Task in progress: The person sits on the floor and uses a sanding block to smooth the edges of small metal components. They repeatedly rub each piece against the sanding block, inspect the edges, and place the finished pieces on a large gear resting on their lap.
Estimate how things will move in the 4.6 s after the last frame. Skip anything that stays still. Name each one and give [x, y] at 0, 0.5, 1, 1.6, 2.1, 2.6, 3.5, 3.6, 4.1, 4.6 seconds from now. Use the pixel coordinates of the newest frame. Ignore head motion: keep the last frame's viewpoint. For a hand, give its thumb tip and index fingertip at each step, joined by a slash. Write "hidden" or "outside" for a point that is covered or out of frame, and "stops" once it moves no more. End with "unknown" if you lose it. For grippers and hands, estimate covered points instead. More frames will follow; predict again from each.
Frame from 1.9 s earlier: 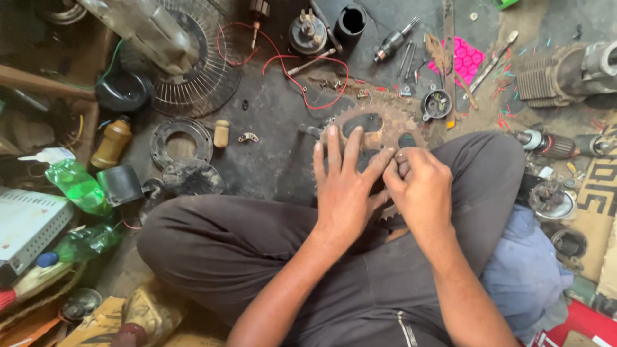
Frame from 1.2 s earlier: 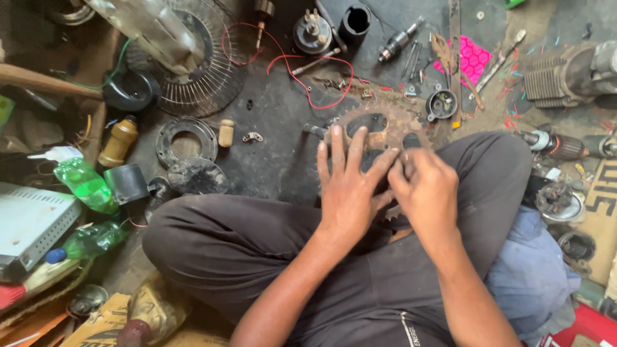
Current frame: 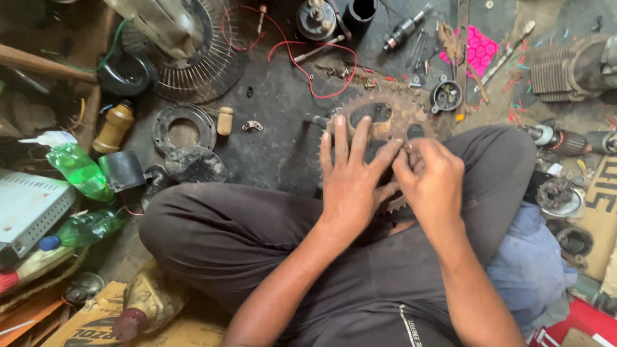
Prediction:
tiny gray metal block: hidden hidden hidden hidden hidden hidden [444, 164] [431, 159] [405, 145] hidden
right hand: [402, 159]/[411, 153] [401, 158]/[408, 154] [406, 152]/[412, 149] [403, 152]/[412, 148] [400, 148]/[411, 147] [402, 148]/[409, 142] [452, 169]/[451, 163] [434, 163]/[438, 157] [412, 154]/[411, 143] [410, 151]/[407, 142]

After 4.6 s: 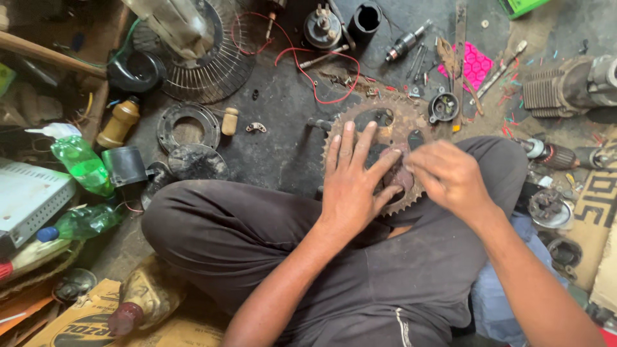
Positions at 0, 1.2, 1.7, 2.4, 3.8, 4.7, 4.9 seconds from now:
small curved metal bracket: [255, 126] [255, 126] [255, 126] [255, 126] hidden [380, 152] [379, 149]
reddish sanding pad: [397, 172] [395, 166] [394, 166] [393, 163] [388, 138] stops
tiny gray metal block: hidden hidden hidden hidden [507, 171] [389, 154] [388, 150]
left hand: [394, 192]/[398, 151] [392, 187]/[395, 147] [392, 186]/[393, 146] [390, 183]/[393, 142] [263, 116]/[247, 105] [375, 159]/[388, 132] [374, 157]/[384, 134]
right hand: [413, 169]/[410, 160] [410, 163]/[407, 153] [408, 160]/[407, 154] [409, 161]/[404, 149] [511, 177]/[509, 175] [388, 163]/[398, 151] [389, 160]/[397, 148]

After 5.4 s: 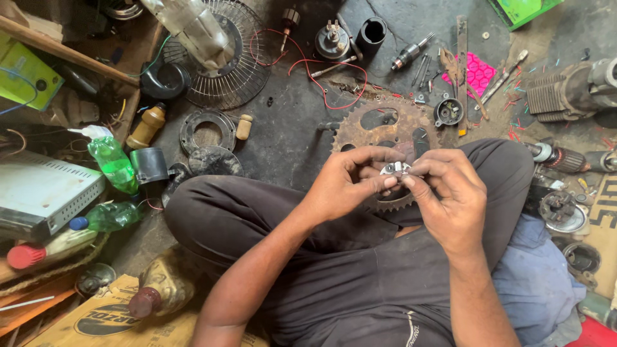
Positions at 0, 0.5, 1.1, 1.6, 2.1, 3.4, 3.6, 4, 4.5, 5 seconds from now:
small curved metal bracket: [395, 169] [391, 168] [394, 170] [395, 168] [396, 171] [399, 182] [398, 184] [401, 185] [400, 191] [270, 134]
tiny gray metal block: [405, 169] [402, 169] [403, 170] [402, 168] [403, 171] [405, 182] [402, 184] [403, 188] [404, 194] [436, 180]
left hand: [391, 181]/[399, 157] [393, 181]/[398, 158] [393, 182]/[400, 160] [391, 182]/[400, 157] [394, 181]/[401, 159] [398, 195]/[402, 170] [397, 195]/[404, 174] [399, 195]/[404, 177] [397, 203]/[410, 180] [266, 133]/[270, 126]
right hand: [405, 177]/[413, 166] [405, 175]/[413, 168] [408, 177]/[417, 164] [404, 178]/[414, 169] [406, 178]/[412, 175] [411, 191]/[417, 181] [408, 192]/[413, 183] [407, 195]/[417, 192] [408, 205]/[416, 196] [439, 187]/[446, 175]

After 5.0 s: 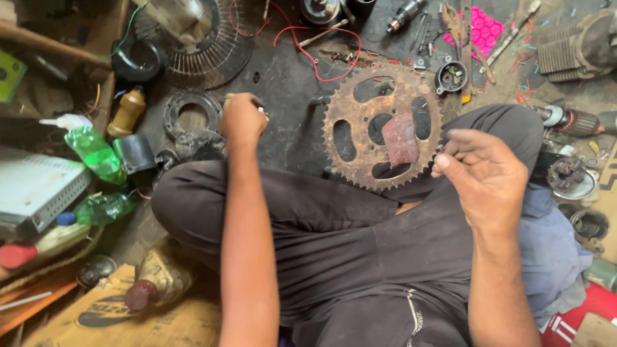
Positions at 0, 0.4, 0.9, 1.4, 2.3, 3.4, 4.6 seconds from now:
reddish sanding pad: [400, 139] [400, 139] [390, 128] [381, 122] [385, 122] [394, 127] [395, 126]
tiny gray metal block: [440, 151] [434, 153] [408, 134] hidden hidden hidden hidden
left hand: [257, 109]/[261, 101] [309, 106]/[306, 93] [402, 150]/[400, 115] [400, 147]/[397, 112] [397, 150]/[398, 111] stops
right hand: [443, 159]/[450, 145] [438, 159]/[441, 149] [414, 140]/[414, 128] [410, 134]/[410, 124] [416, 141]/[403, 123] [417, 135]/[406, 120] [415, 135]/[405, 120]

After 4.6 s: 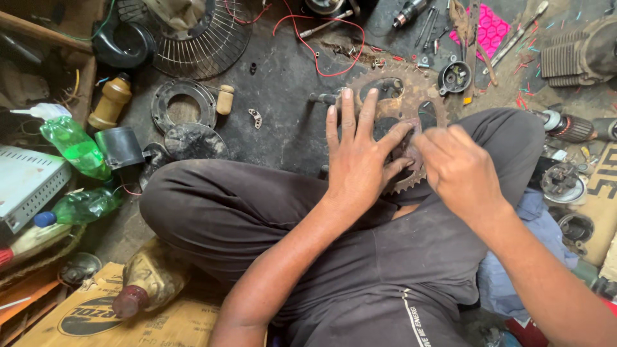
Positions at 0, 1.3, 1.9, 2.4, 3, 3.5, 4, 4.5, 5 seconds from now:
small curved metal bracket: [255, 118] [255, 118] [255, 118] [255, 118] [409, 129] [430, 156] [427, 162] [427, 168] [431, 178]
reddish sanding pad: [407, 145] [406, 145] [404, 132] stops
tiny gray metal block: hidden hidden [537, 178] [550, 200] [506, 185] [445, 166] [442, 166] [440, 170] [441, 179]
left hand: [404, 164]/[409, 122] [402, 164]/[409, 123] [319, 98]/[310, 72] [262, 117]/[270, 103] [416, 142]/[418, 113] [421, 166]/[433, 140] [419, 178]/[431, 147] [427, 182]/[437, 149] [428, 188]/[438, 163]
right hand: [425, 152]/[416, 137] [425, 152]/[416, 136] [546, 183]/[534, 182] [563, 206]/[556, 202] [517, 190]/[518, 184] [449, 176]/[458, 163] [446, 175]/[459, 166] [449, 178]/[457, 169] [445, 183]/[460, 180]

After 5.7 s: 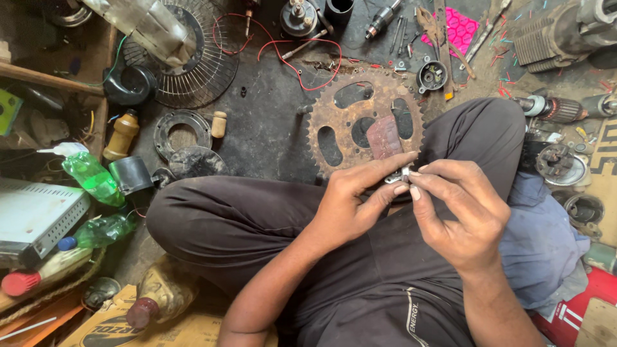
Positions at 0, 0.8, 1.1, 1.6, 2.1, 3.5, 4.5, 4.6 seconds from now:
small curved metal bracket: [399, 174] [401, 174] [401, 174] [234, 129] [247, 116] stops
reddish sanding pad: [385, 138] [385, 138] [385, 138] [385, 138] [386, 138] [182, 37] hidden hidden
tiny gray metal block: [408, 174] [407, 171] [421, 177] hidden hidden hidden hidden hidden
left hand: [400, 187]/[410, 153] [400, 191]/[406, 155] [394, 176]/[401, 155] [233, 130]/[230, 123] [375, 141]/[353, 130] [153, 27]/[164, 35] [50, 11]/[51, 14] [31, 14]/[18, 5]
right hand: [418, 183]/[422, 173] [407, 180]/[420, 171] [422, 174]/[434, 169] [439, 154]/[438, 144] [408, 167]/[408, 145] [458, 141]/[458, 126] [452, 131]/[454, 121] [446, 131]/[448, 119]

